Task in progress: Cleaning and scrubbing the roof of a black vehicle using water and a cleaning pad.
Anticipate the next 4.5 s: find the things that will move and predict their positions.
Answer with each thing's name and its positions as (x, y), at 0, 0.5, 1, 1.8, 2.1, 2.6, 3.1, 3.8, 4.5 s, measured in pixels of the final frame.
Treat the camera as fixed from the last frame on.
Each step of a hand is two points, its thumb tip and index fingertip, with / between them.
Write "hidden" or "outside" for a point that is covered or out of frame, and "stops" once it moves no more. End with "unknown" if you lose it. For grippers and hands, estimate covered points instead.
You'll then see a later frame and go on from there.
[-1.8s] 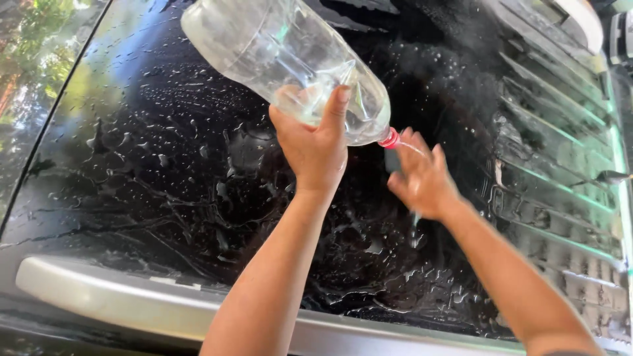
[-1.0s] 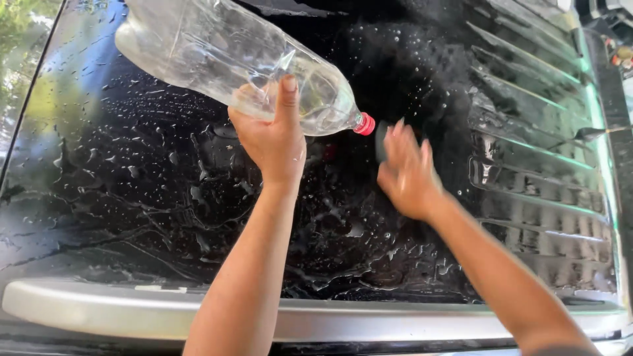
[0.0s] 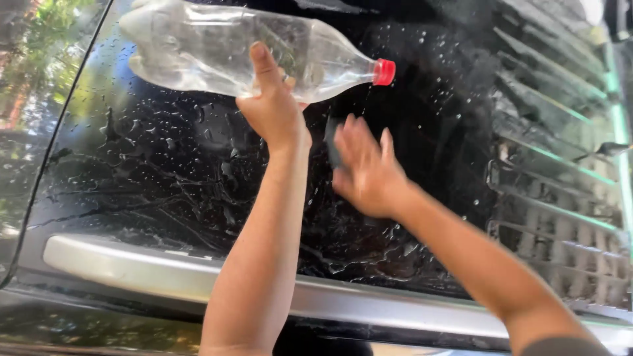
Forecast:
clear plastic bottle with red cap: (252, 51) (253, 50) (259, 58) (345, 71) (445, 154) (517, 129) (471, 141) (468, 155) (446, 147)
small gray-green scrubbing pad: (338, 146) (326, 140) (334, 158) (362, 181) (362, 181) (362, 181) (348, 187) (365, 148) (373, 152)
left hand: (256, 44)/(284, 81) (261, 41)/(285, 71) (279, 48)/(286, 72) (329, 73)/(352, 90) (407, 110)/(436, 132) (414, 136)/(402, 186) (340, 189)/(332, 153) (350, 139)/(341, 130) (364, 142)/(351, 141)
right hand: (338, 168)/(344, 125) (330, 160)/(336, 117) (344, 177)/(341, 140) (418, 180)/(420, 127) (417, 156)/(421, 113) (503, 193)/(495, 133) (478, 184)/(519, 132) (505, 170)/(512, 131) (490, 169)/(491, 127)

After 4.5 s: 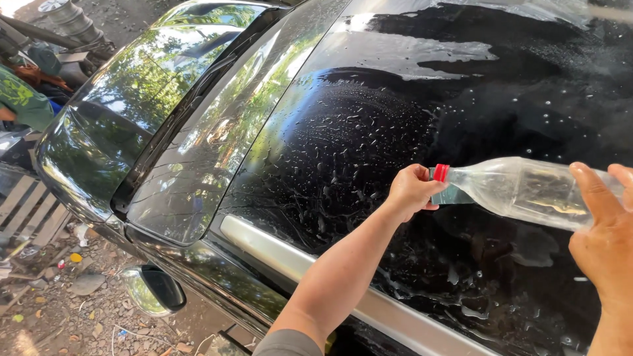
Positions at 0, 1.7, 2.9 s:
clear plastic bottle with red cap: (529, 191) (537, 197) (541, 203)
small gray-green scrubbing pad: (451, 192) (412, 142) (433, 147)
left hand: (446, 184)/(433, 182) (409, 154)/(402, 147) (463, 180)/(455, 142)
right hand: (596, 222)/(581, 172) (594, 236)/(583, 176) (603, 235)/(588, 180)

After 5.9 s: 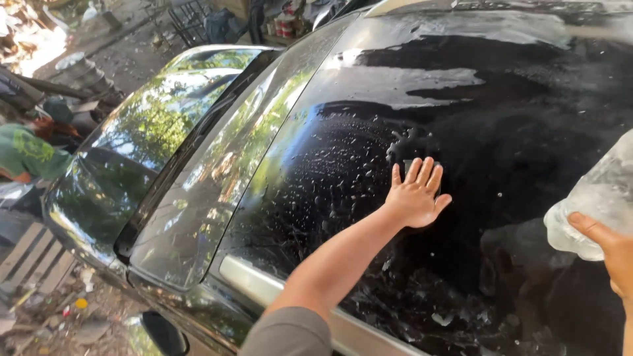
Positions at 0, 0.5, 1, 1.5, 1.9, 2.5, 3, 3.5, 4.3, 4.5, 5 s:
clear plastic bottle with red cap: (605, 196) (592, 208) (572, 225) stops
small gray-green scrubbing pad: (417, 172) (419, 192) (420, 189) (418, 188) (417, 160) (417, 148) (416, 133) (423, 134) (423, 187) (425, 169) (420, 206)
left hand: (447, 193)/(436, 162) (446, 218)/(438, 184) (446, 213)/(436, 178) (441, 215)/(433, 179) (434, 186)/(430, 157) (454, 165)/(438, 137) (447, 152)/(433, 126) (443, 145)/(433, 123) (436, 209)/(432, 176) (445, 191)/(439, 159) (432, 237)/(433, 201)

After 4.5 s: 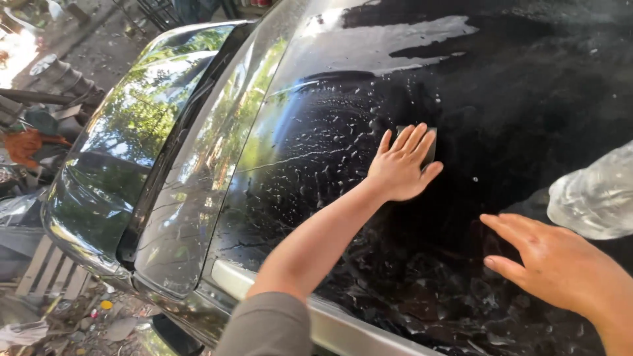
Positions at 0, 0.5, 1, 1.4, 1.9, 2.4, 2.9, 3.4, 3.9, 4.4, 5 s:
small gray-green scrubbing pad: (417, 143) (414, 186) (416, 137) (410, 108) (417, 107) (424, 149) (419, 149) (455, 228) (472, 235) (437, 219) (457, 217)
left hand: (441, 167)/(432, 130) (429, 220)/(428, 179) (436, 157)/(428, 125) (432, 132)/(419, 104) (440, 119)/(424, 92) (431, 173)/(430, 142) (428, 168)/(424, 146) (431, 228)/(441, 221) (442, 229)/(441, 222) (429, 188)/(426, 192) (426, 188)/(424, 196)
right hand: (490, 260)/(491, 214) (490, 256)/(490, 208) (493, 255)/(495, 212) (493, 258)/(491, 210) (492, 260)/(493, 216) (490, 262)/(490, 219) (490, 260)/(487, 215) (479, 235)/(483, 222) (506, 234)/(502, 221) (468, 261)/(475, 216) (485, 238)/(489, 226)

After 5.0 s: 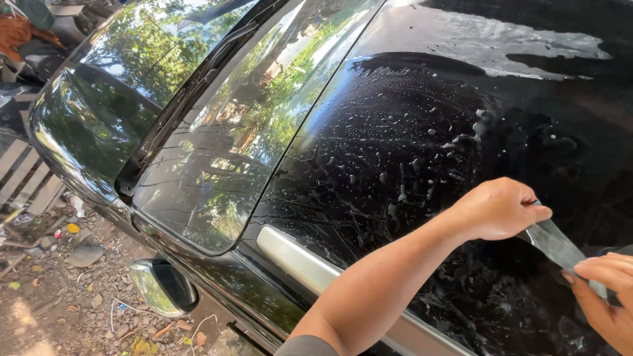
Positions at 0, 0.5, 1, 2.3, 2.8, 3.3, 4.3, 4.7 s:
small gray-green scrubbing pad: (559, 247) (550, 267) (583, 149) (503, 111) (502, 109) (494, 107) (480, 93) (445, 137)
left hand: (550, 211)/(534, 217) (547, 222)/(533, 226) (533, 185)/(510, 191) (538, 184)/(513, 196) (528, 175)/(506, 175) (539, 173)/(518, 158) (534, 161)/(511, 174) (521, 163)/(497, 157)
right hand: (568, 274)/(585, 264) (561, 288)/(576, 291) (568, 170)/(597, 134) (496, 137)/(516, 104) (498, 153)/(499, 128) (500, 139)/(491, 118) (470, 125)/(478, 94) (443, 159)/(452, 123)

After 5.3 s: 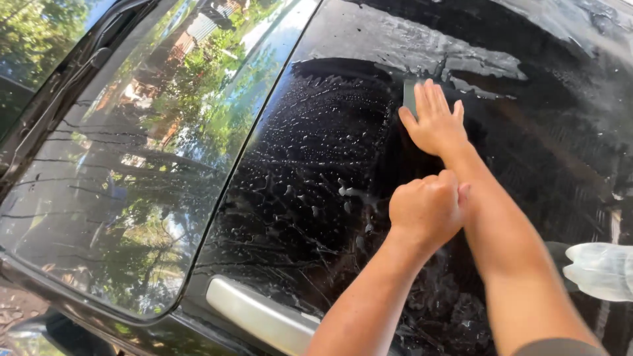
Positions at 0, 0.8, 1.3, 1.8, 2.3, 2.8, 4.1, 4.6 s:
clear plastic bottle with red cap: (603, 271) (603, 271) (603, 271) (603, 271) (603, 271) (603, 271) (603, 271) outside
small gray-green scrubbing pad: (412, 97) (415, 173) (429, 160) (433, 157) (431, 153) (464, 153) (489, 181) (446, 149)
left hand: (465, 187)/(446, 195) (453, 188)/(437, 192) (454, 186)/(437, 185) (456, 187)/(438, 196) (456, 185)/(438, 185) (455, 186)/(436, 191) (486, 204)/(471, 194) (445, 165)/(440, 165)
right hand: (396, 134)/(410, 99) (421, 204)/(425, 164) (430, 198)/(438, 158) (435, 193)/(439, 159) (435, 183)/(445, 148) (451, 186)/(469, 153) outside (608, 257)/outside

